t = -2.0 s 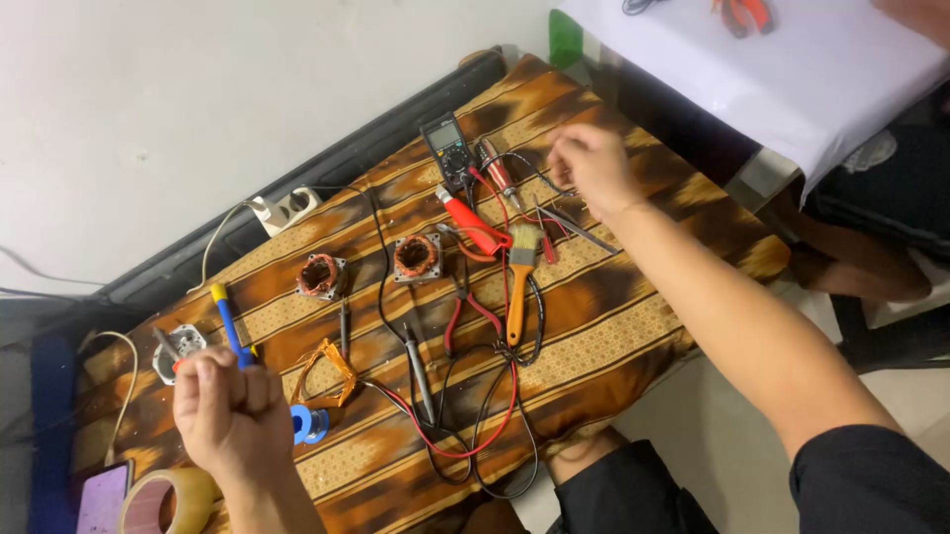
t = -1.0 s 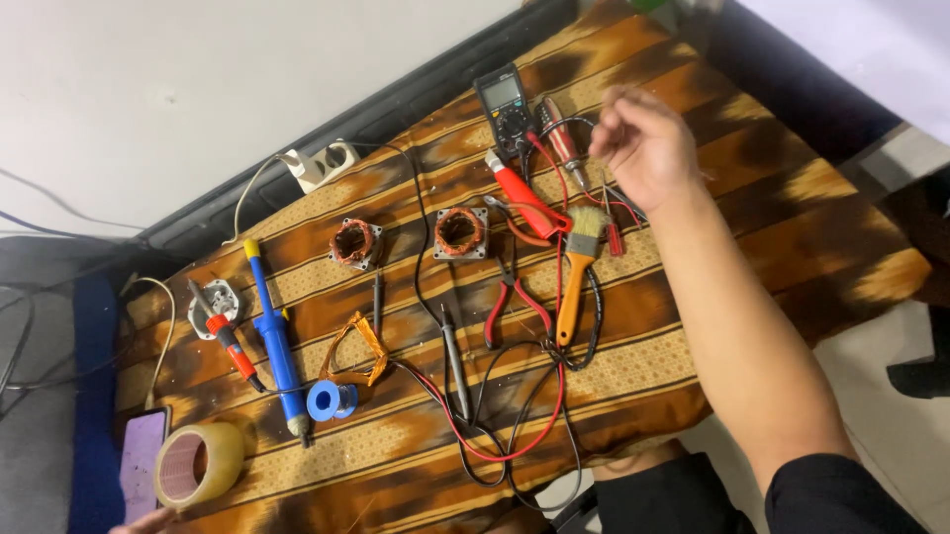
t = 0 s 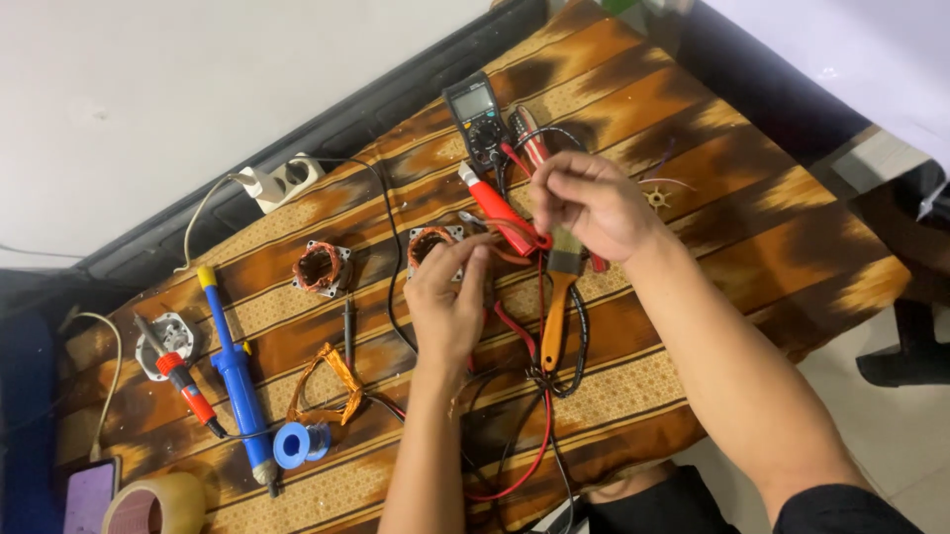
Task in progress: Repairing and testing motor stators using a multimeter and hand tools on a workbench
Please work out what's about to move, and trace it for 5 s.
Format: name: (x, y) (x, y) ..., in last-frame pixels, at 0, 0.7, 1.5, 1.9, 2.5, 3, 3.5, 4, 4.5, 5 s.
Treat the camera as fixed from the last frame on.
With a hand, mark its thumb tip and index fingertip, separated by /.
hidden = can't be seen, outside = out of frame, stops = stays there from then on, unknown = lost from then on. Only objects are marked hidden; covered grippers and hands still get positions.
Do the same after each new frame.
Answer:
loose copper wire coil: (328, 386) (328, 386) (328, 386) (328, 386) (328, 386) (328, 386) (328, 386) (328, 387) (327, 388) (353, 338)
left hand: (483, 252)/(492, 242) (459, 263)/(453, 243) (438, 258)/(446, 247) (453, 261)/(452, 245) (460, 259)/(456, 249) (462, 263)/(462, 257) (468, 264)/(468, 260) (329, 369)/(310, 335) (300, 472)/(292, 462) (366, 347)/(361, 344)
right hand: (553, 182)/(537, 179) (500, 255)/(481, 260) (485, 257)/(473, 258) (481, 258)/(473, 262) (478, 268)/(471, 271) (470, 256)/(454, 253) (471, 259)/(463, 252) (533, 198)/(526, 197) (321, 408)/(324, 390) (356, 321)/(344, 345)

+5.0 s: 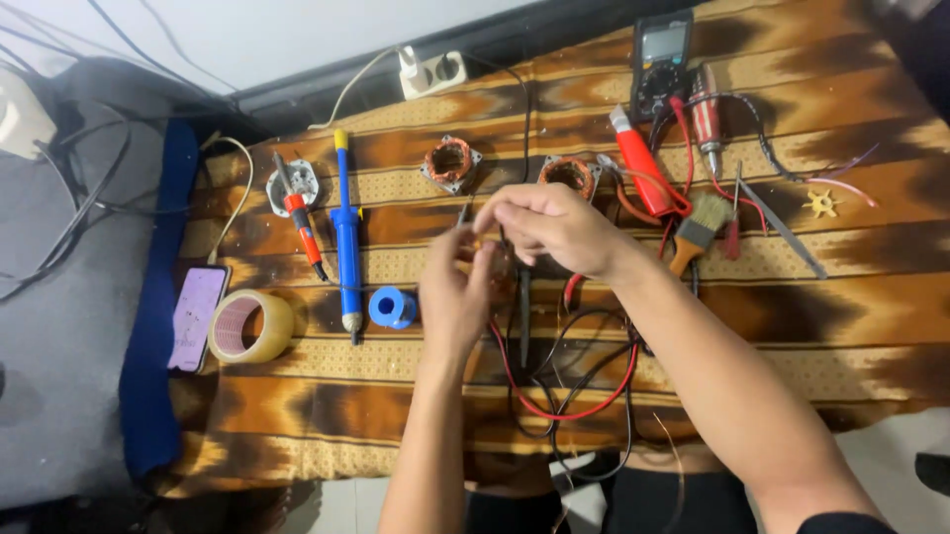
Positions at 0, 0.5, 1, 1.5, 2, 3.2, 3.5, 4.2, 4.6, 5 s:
loose copper wire coil: (466, 235) (514, 192) (519, 215) (524, 210) (525, 204) (526, 214) stops
left hand: (481, 245)/(473, 243) (474, 192)/(485, 189) (504, 199)/(512, 200) (508, 201)/(511, 196) (514, 203)/(513, 199) (517, 205)/(518, 201) (523, 207)/(524, 208) (517, 204)/(522, 202) stops
right hand: (497, 211)/(474, 231) (575, 182)/(565, 193) (539, 193)/(533, 189) (537, 197)/(531, 204) (538, 196)/(534, 206) (532, 198)/(524, 199) (534, 199)/(527, 202) (539, 200)/(529, 200) (542, 199)/(533, 203) (538, 190)/(534, 196)

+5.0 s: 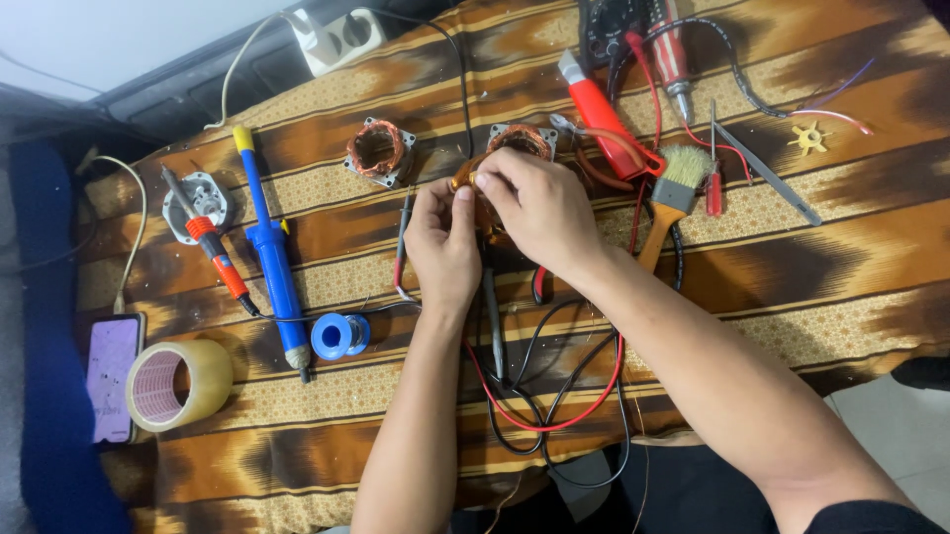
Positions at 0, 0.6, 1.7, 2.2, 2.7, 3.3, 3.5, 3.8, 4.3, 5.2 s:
loose copper wire coil: (479, 196) (494, 204) (486, 210) (489, 209) (490, 215) (487, 215) (487, 214) (486, 214) (485, 212) (484, 207)
left hand: (460, 190)/(463, 186) (457, 188)/(460, 186) (462, 183)/(463, 181) (438, 186)/(436, 183) (449, 192)/(458, 186) (449, 189)/(460, 185) (448, 190)/(459, 186) (447, 189)/(458, 183) (443, 187)/(455, 170) (457, 194)/(459, 171)
right hand: (484, 169)/(481, 177) (514, 148)/(491, 143) (485, 185)/(487, 199) (501, 167)/(493, 172) (499, 172)/(497, 177) (492, 172)/(490, 179) (491, 180)/(490, 183) (487, 183)/(488, 184) (484, 180)/(489, 183) (479, 177)/(476, 180)

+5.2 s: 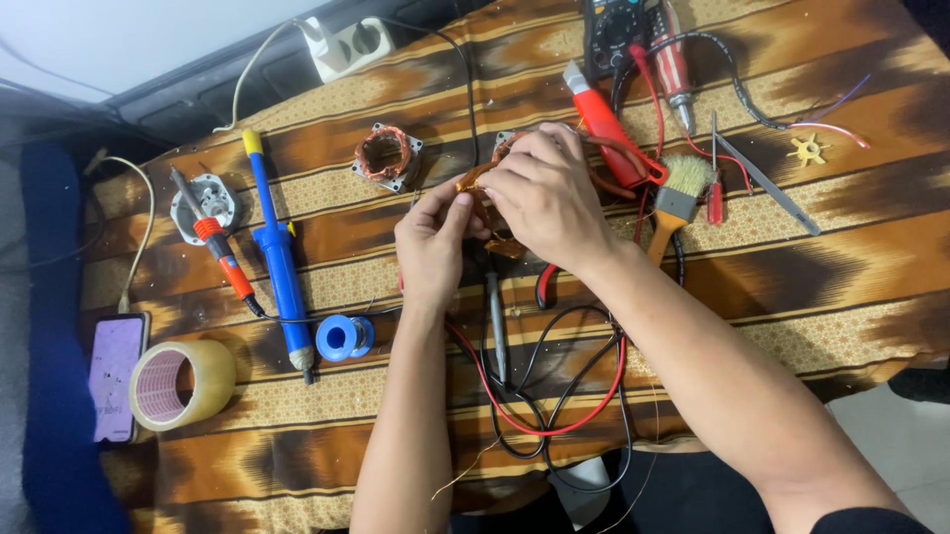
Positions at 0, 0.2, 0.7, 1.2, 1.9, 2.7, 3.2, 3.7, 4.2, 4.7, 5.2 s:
loose copper wire coil: (488, 211) (488, 212) (490, 222) (491, 215) (487, 199) (403, 181) (407, 181) (433, 179) (452, 178) (443, 177) (440, 177)
left hand: (462, 198)/(464, 175) (464, 197)/(463, 177) (480, 197)/(478, 188) (483, 198)/(478, 185) (449, 187)/(449, 186) (371, 190)/(374, 195) (371, 187)/(373, 194) (401, 187)/(390, 179) (419, 184)/(413, 179) (403, 181)/(399, 188) (403, 186)/(401, 183)
right hand: (484, 182)/(481, 184) (490, 179)/(480, 179) (480, 189)/(461, 183) (493, 171)/(491, 175) (669, 84)/(658, 90) (778, 38)/(767, 42) (749, 27)/(751, 13) (452, 240)/(448, 204) (532, 155)/(502, 166) (820, 19)/(782, 33) (761, 17)/(726, 12)

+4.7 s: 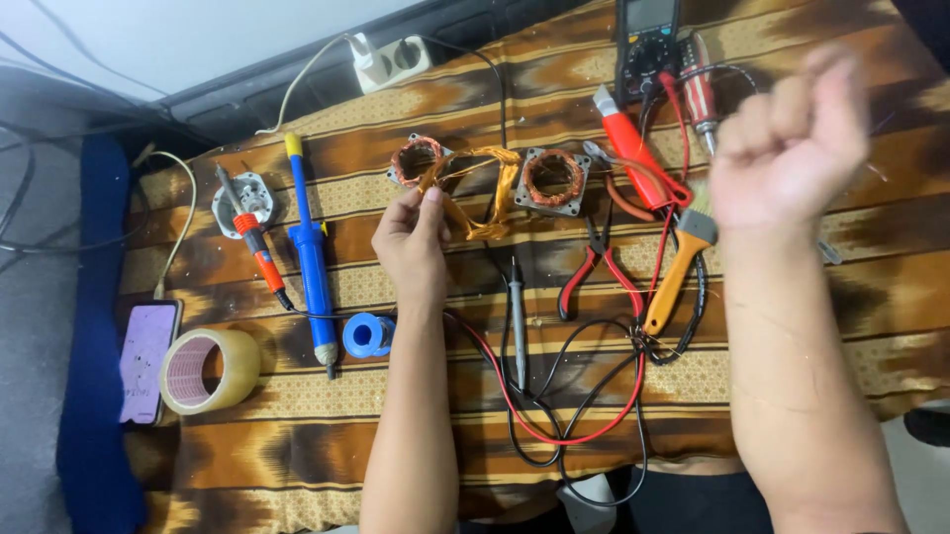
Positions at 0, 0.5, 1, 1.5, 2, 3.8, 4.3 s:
loose copper wire coil: (472, 191) (471, 191) (479, 193) (499, 186) (487, 194) (426, 184) (425, 181)
left hand: (434, 193)/(429, 199) (435, 198)/(434, 194) (457, 198)/(448, 188) (483, 207)/(478, 192) (447, 199)/(447, 186) (391, 193)/(391, 190) (392, 195)/(389, 184)
right hand: (845, 65)/(808, 76) (788, 60)/(754, 54) (576, 198)/(534, 200) (498, 219)/(489, 239) (543, 186)/(518, 192) outside (524, 209)/(503, 156)

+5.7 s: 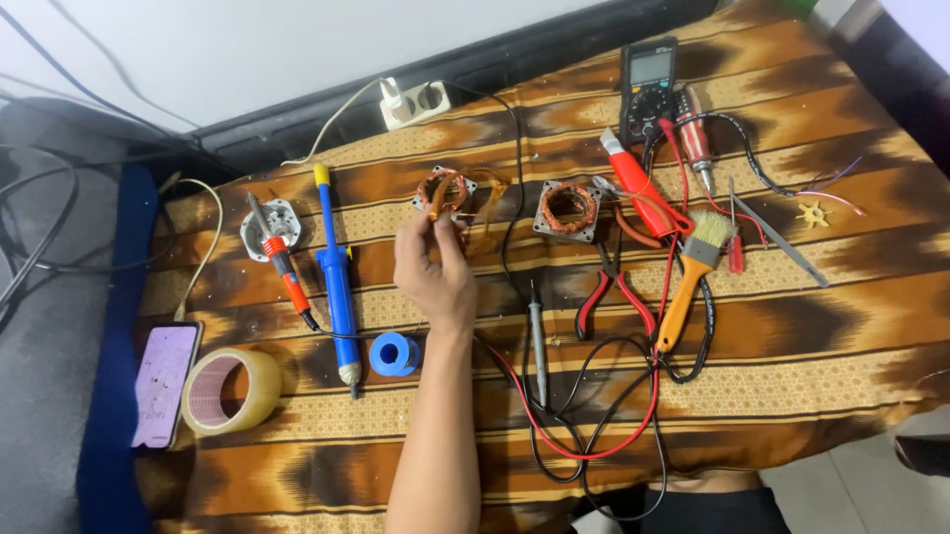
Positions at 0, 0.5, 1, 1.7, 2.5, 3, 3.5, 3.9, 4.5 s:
loose copper wire coil: (469, 209) (500, 209) (526, 234) (518, 219) (511, 234) (515, 231) (507, 225) (522, 257) (524, 266)
left hand: (439, 218)/(436, 208) (487, 218)/(487, 202) (495, 221)/(501, 210) (483, 223)/(484, 215) (488, 227)/(490, 219) (494, 227)/(493, 219) (485, 223)/(487, 219) (502, 223)/(501, 222) (500, 226)/(505, 233)

